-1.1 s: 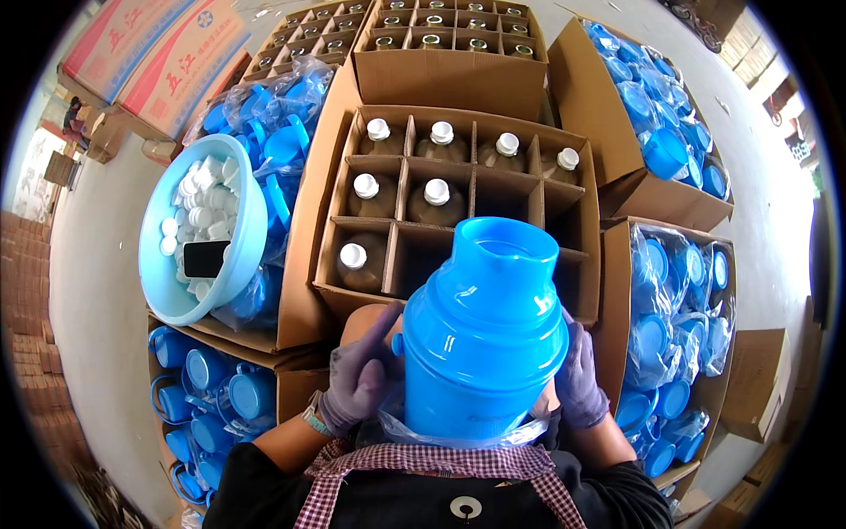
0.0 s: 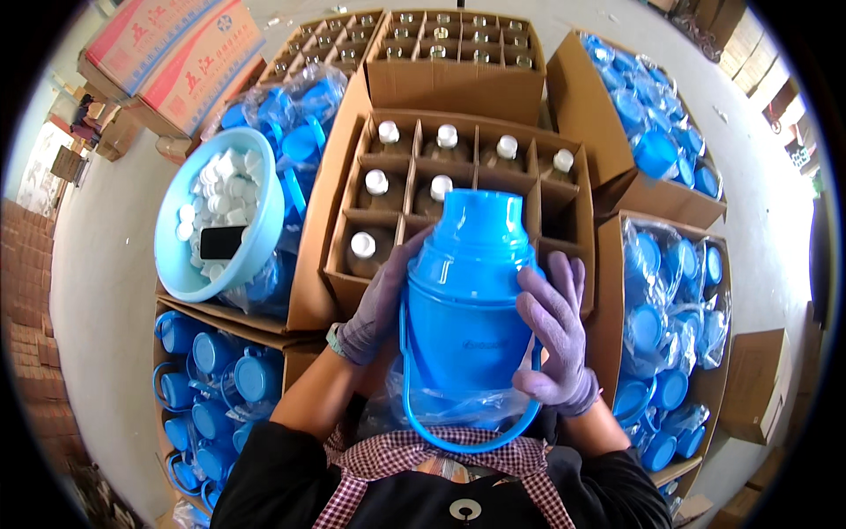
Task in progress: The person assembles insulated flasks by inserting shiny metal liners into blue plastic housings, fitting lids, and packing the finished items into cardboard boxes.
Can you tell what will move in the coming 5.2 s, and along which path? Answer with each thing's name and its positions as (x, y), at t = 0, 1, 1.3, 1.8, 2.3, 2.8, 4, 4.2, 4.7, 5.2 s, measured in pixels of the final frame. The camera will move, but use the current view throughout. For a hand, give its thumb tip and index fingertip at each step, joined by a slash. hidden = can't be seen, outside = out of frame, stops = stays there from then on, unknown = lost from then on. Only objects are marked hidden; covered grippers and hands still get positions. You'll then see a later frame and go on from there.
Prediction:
blue plastic flask body with handle: (468, 360) (471, 349) (493, 357) (485, 373) (464, 347) (465, 335) stops
blue plastic flask top with spout: (476, 251) (484, 244) (503, 249) (519, 232) (493, 230) (425, 199) (280, 239) (321, 209) (328, 180) (476, 214)
shiny metal liner with white cap: (369, 253) (369, 253) (369, 253) (369, 253) (369, 253) hidden (416, 79) (477, 92) (470, 216) (475, 280)
left hand: (404, 259)/(432, 228) (405, 342)/(445, 282) (382, 265)/(433, 231) (517, 297)/(448, 182) (479, 289)/(486, 199) (376, 176)/(408, 135) (243, 183)/(271, 146) (276, 165)/(316, 131) (286, 147)/(344, 121) (427, 159)/(483, 182)
right hand: (522, 371)/(523, 294) (554, 324)/(545, 250) (569, 261)/(557, 234) (547, 217)/(509, 217) (526, 252)/(526, 203) (448, 108)/(415, 110) outside outside (442, 122)/(460, 141) (563, 283)/(560, 264)

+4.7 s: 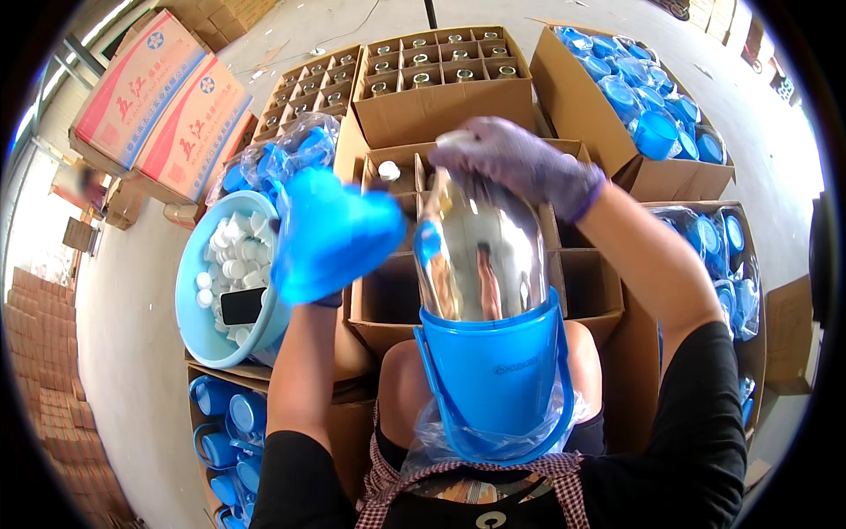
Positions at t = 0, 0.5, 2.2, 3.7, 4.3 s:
blue plastic flask body with handle: (492, 374) (492, 374) (499, 387) (512, 500) (468, 515)
blue plastic flask top with spout: (333, 235) (487, 243) (499, 274) (581, 492) outside
shiny metal liner with white cap: (481, 249) (497, 313) hidden hidden hidden
left hand: (285, 210)/(338, 173) (427, 199)/(488, 208) (454, 269)/(479, 234) outside/(498, 423) outside/(516, 427)
right hand: (433, 159)/(457, 172) (586, 300)/(580, 279) (532, 320)/(499, 199) outside/(569, 490) outside

